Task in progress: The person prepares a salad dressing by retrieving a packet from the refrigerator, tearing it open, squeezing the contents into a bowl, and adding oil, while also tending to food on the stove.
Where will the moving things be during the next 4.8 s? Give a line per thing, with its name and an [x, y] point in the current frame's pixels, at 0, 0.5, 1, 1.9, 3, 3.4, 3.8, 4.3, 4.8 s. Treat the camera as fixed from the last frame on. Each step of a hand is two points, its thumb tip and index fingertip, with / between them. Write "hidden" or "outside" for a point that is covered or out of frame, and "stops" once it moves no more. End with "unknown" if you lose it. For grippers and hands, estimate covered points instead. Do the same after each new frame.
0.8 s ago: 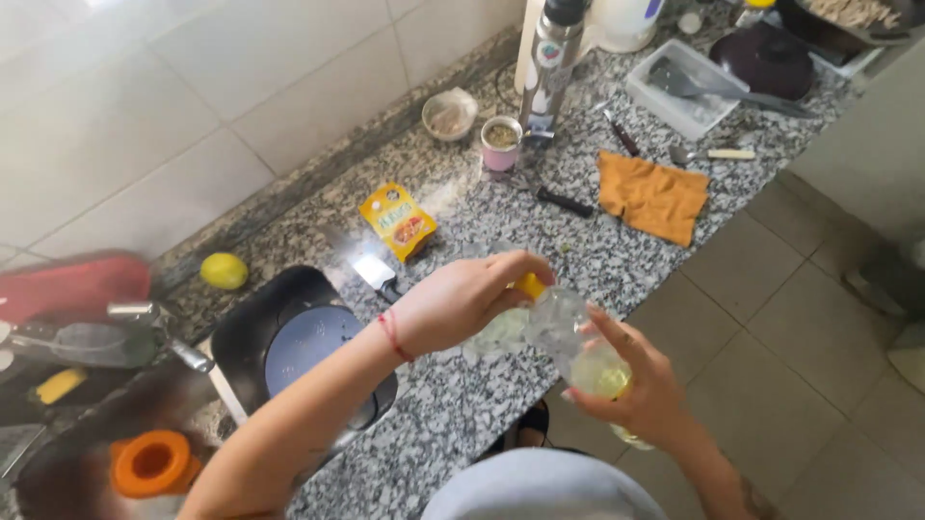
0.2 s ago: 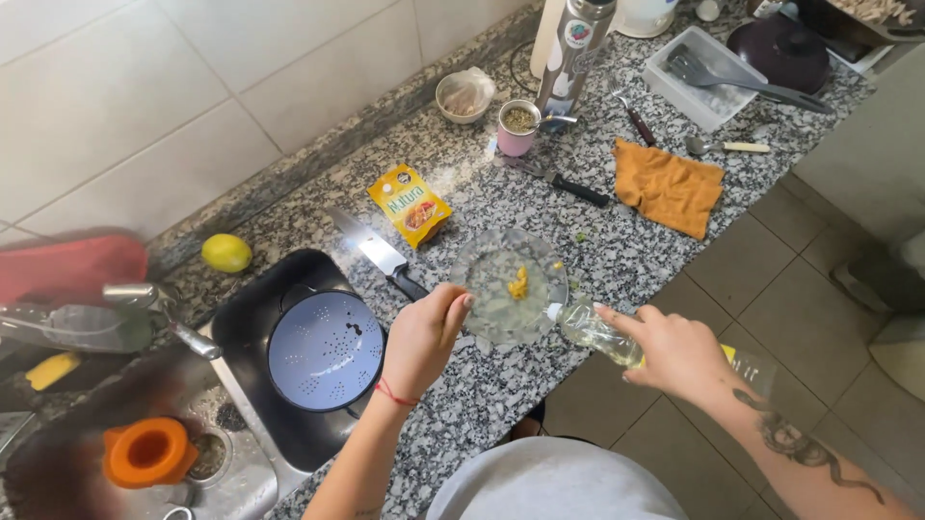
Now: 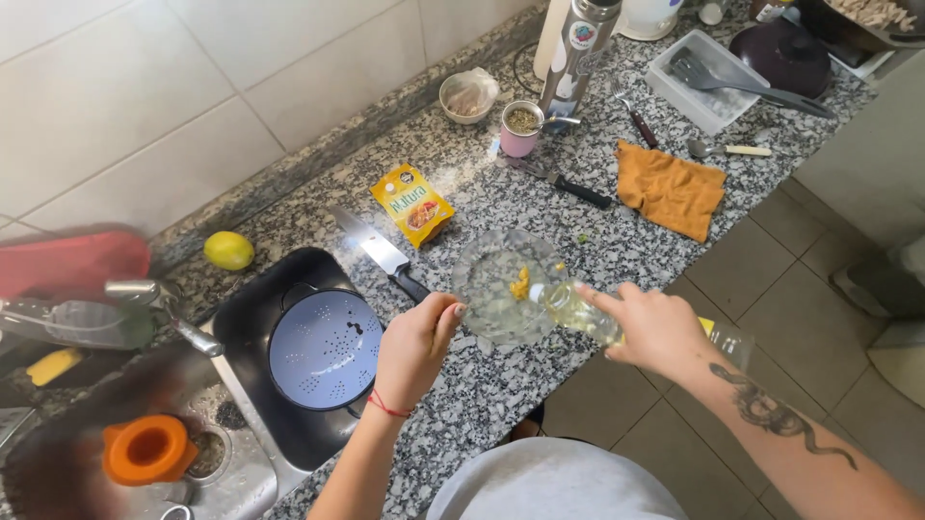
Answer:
clear plastic oil bottle: [636, 324] [653, 317] [652, 310] [592, 339] [496, 149] [485, 158] stops
yellow bottle cap: hidden hidden [480, 297] [538, 256] [507, 99] [499, 98] [499, 98] hidden hidden
white cabinet door: hidden hidden hidden hidden hidden hidden [442, 448] [467, 486] [603, 498]
left hand: [461, 307]/[461, 311] [457, 307]/[456, 311] [480, 301]/[476, 300] [533, 269]/[525, 253] unknown
right hand: [611, 355]/[586, 293] [626, 355]/[596, 287] [620, 342]/[605, 275] [572, 373]/[585, 286] [471, 171]/[500, 126] [538, 269]/[546, 235] [592, 503]/[577, 482] outside outside

